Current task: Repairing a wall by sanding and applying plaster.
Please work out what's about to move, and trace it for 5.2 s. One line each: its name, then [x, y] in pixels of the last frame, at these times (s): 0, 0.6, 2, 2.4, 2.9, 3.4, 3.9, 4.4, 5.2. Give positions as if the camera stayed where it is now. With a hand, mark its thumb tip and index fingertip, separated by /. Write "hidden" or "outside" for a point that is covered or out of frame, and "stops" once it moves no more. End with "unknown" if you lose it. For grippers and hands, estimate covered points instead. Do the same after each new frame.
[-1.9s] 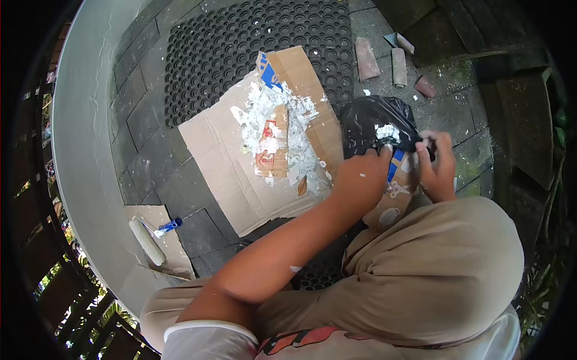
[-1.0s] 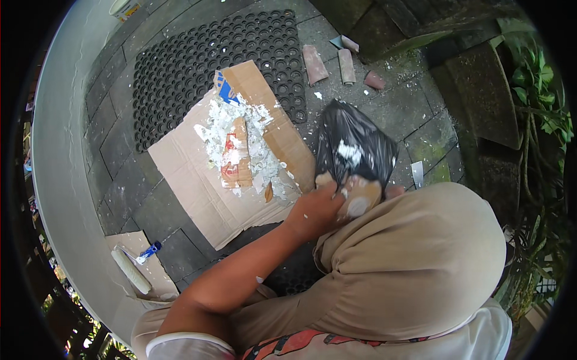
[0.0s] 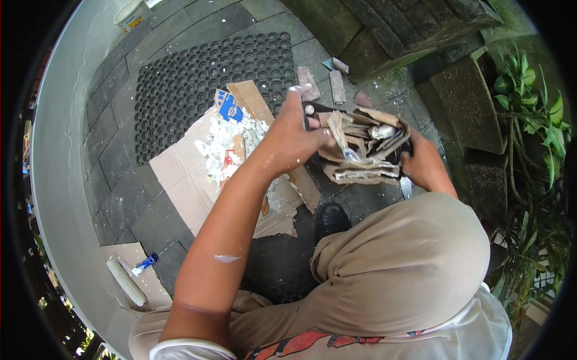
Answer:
black plastic bag: [361, 135] [388, 133] [320, 120] [333, 116] [321, 124] [309, 116] [318, 123] [327, 131] [342, 133]
bundle of folded cardboard scraps: [362, 146] [354, 123] [364, 127] [367, 132] [358, 134] [350, 132] [352, 131] [366, 144] [371, 158]
left hand: [331, 132]/[313, 92] [323, 113]/[301, 103] [352, 160]/[322, 100] [344, 138]/[313, 106] [328, 144]/[303, 123] [307, 123]/[296, 114] [330, 136]/[309, 115] [335, 134]/[325, 123] [339, 142]/[326, 123]
right hand: [408, 154]/[408, 138] [367, 147]/[390, 118] [368, 123]/[398, 108] [386, 142]/[393, 124] [363, 158]/[364, 138] [361, 165]/[363, 153] [355, 143]/[357, 141] [338, 165]/[346, 170] [411, 151]/[401, 155]

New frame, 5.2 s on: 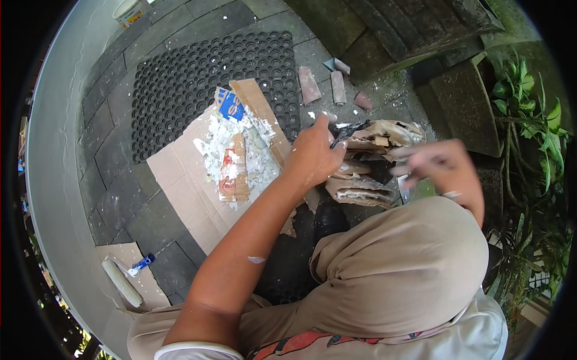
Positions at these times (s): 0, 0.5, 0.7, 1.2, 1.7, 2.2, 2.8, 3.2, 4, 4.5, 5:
black plastic bag: [344, 135] [351, 153] [327, 170] [321, 137] [342, 136] [329, 140] stops
bundle of folded cardboard scraps: [371, 160] [373, 159] [357, 153] [388, 144] [397, 141] [380, 153] stops
large cardboard sheet with blue ASTRO print: [225, 167] [225, 167] [225, 167] [225, 167] [225, 167] [223, 177] [242, 170] [243, 166] [236, 161] [254, 153] [261, 132]
left hand: [341, 144]/[328, 125] [352, 121]/[330, 107] [342, 102]/[315, 89] [358, 110]/[343, 100] [338, 131]/[312, 108] [150, 174]/[141, 188] [200, 155]/[188, 160] [214, 146]/[195, 157] [242, 128]/[214, 148] [147, 136]/[178, 139] [147, 88]/[178, 72]
right hand: [413, 154]/[403, 158] [455, 119]/[440, 115] [458, 130]/[427, 124] [349, 213]/[349, 192] [328, 211]/[327, 185] [280, 197]/[297, 154] [291, 188]/[304, 154] [296, 199]/[299, 156] [264, 216]/[261, 161] [324, 187]/[290, 158] [363, 185]/[327, 148]

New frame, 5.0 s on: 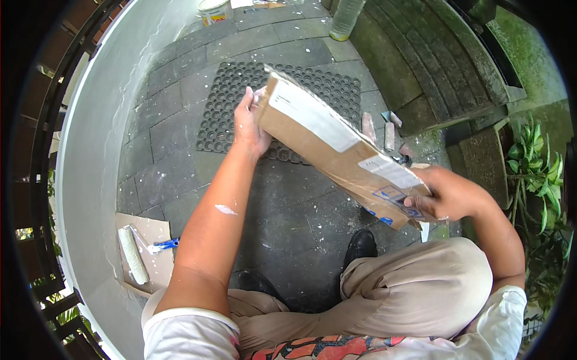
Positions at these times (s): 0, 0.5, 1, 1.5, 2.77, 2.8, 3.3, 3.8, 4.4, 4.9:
large cardboard sheet with blue ASTRO print: [341, 153] [351, 134] [387, 114] [467, 207] [442, 195] [442, 195] [446, 188] [446, 180] [449, 181] [449, 167]
left hand: [245, 87]/[272, 84] [256, 79]/[268, 75] [267, 50]/[275, 43] [411, 139]/[425, 156] [375, 152]/[382, 158] [377, 154]/[383, 158] [379, 142]/[390, 155] [389, 162]/[385, 152] [377, 159]/[380, 155] [358, 144]/[362, 142]
right hand: [411, 202]/[390, 173] [435, 190]/[413, 166] [481, 179]/[478, 141] [505, 265]/[502, 258] [503, 194]/[491, 173] [502, 194]/[491, 173] [510, 186]/[494, 149] [505, 169]/[483, 139] [504, 238]/[521, 175] [511, 203]/[514, 163]

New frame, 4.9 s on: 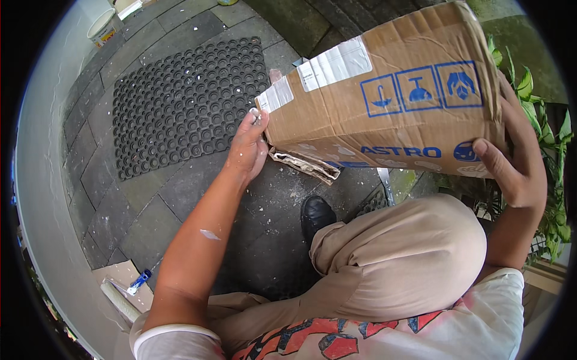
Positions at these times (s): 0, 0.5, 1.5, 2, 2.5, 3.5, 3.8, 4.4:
large cardboard sheet with blue ASTRO print: [383, 108] [385, 99] [416, 103] [401, 99] [397, 97] [383, 101] [396, 97] [414, 104]
left hand: [264, 111]/[272, 106] [260, 106]/[270, 99] [282, 114]/[279, 108] [311, 141]/[285, 114] [306, 140]/[279, 115] [280, 144]/[274, 122] [277, 134]/[277, 113] [278, 139]/[274, 113]
right hand: [484, 145]/[480, 89] [502, 130]/[498, 75] [528, 146]/[531, 112] [501, 131]/[500, 88] [506, 135]/[501, 87] [467, 139]/[456, 102] [486, 140]/[478, 103] [512, 156]/[523, 116]

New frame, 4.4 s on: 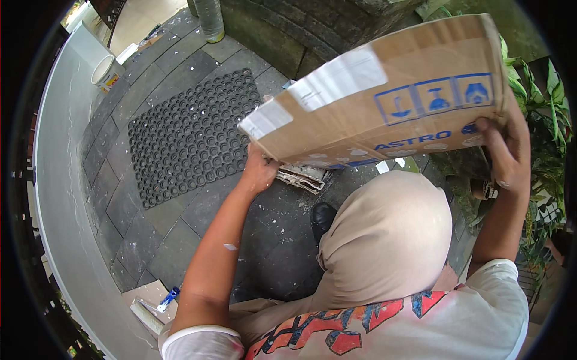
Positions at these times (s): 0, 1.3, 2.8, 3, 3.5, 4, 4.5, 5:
black plastic bag: hidden [320, 166] [302, 179] stops
bundle of folded cardboard scraps: [301, 176] [303, 161] [312, 150] [307, 152] [316, 168] [309, 153] stops
large cardboard sheet with blue ASTRO print: [379, 103] [397, 102] [443, 94] [418, 92] [373, 95] [414, 71] [419, 70] [423, 96]
pile of white paint flakes: hidden [305, 158] [322, 154] [316, 153] [318, 148] [321, 143] stops
left hand: [279, 157]/[273, 135] [291, 151]/[287, 133] [292, 146]/[287, 130] [294, 143]/[291, 128] [301, 138]/[298, 126] [296, 139]/[293, 125] [295, 141]/[291, 128] [296, 144]/[285, 132]
right hand: [485, 125]/[485, 82] [521, 111]/[517, 90] [526, 112]/[522, 93] [518, 97]/[510, 77] [499, 64]/[486, 43] [527, 61]/[515, 42] [510, 76]/[499, 57] [503, 102]/[495, 82]

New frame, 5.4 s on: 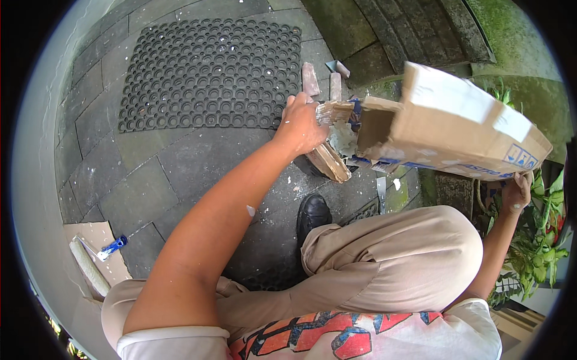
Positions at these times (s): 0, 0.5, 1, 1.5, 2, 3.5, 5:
black plastic bag: [311, 162] [308, 165] [308, 164] hidden hidden [326, 127] [327, 125]
bundle of folded cardboard scraps: [339, 141] [335, 146] [342, 132] [336, 153] [334, 157] [302, 137] [323, 145]
large cardboard sheet with blue ASTRO print: [455, 126] [450, 123] [471, 98] [277, 30] [264, 53] [270, 36] [270, 36]
pile of white paint flakes: [343, 139] [342, 142] [342, 137] [326, 156] [324, 160] hidden hidden
left hand: [322, 127]/[316, 109] [322, 127]/[315, 111] [315, 124]/[310, 110] [299, 145]/[293, 131] [299, 144]/[291, 135] [285, 106]/[283, 93] [289, 137]/[295, 131]
right hand: [521, 176]/[521, 160] [539, 166]/[537, 150] [552, 155]/[551, 137] [344, 31]/[339, 24] [333, 54]/[344, 56] [302, 164]/[301, 143] [298, 170]/[301, 137]

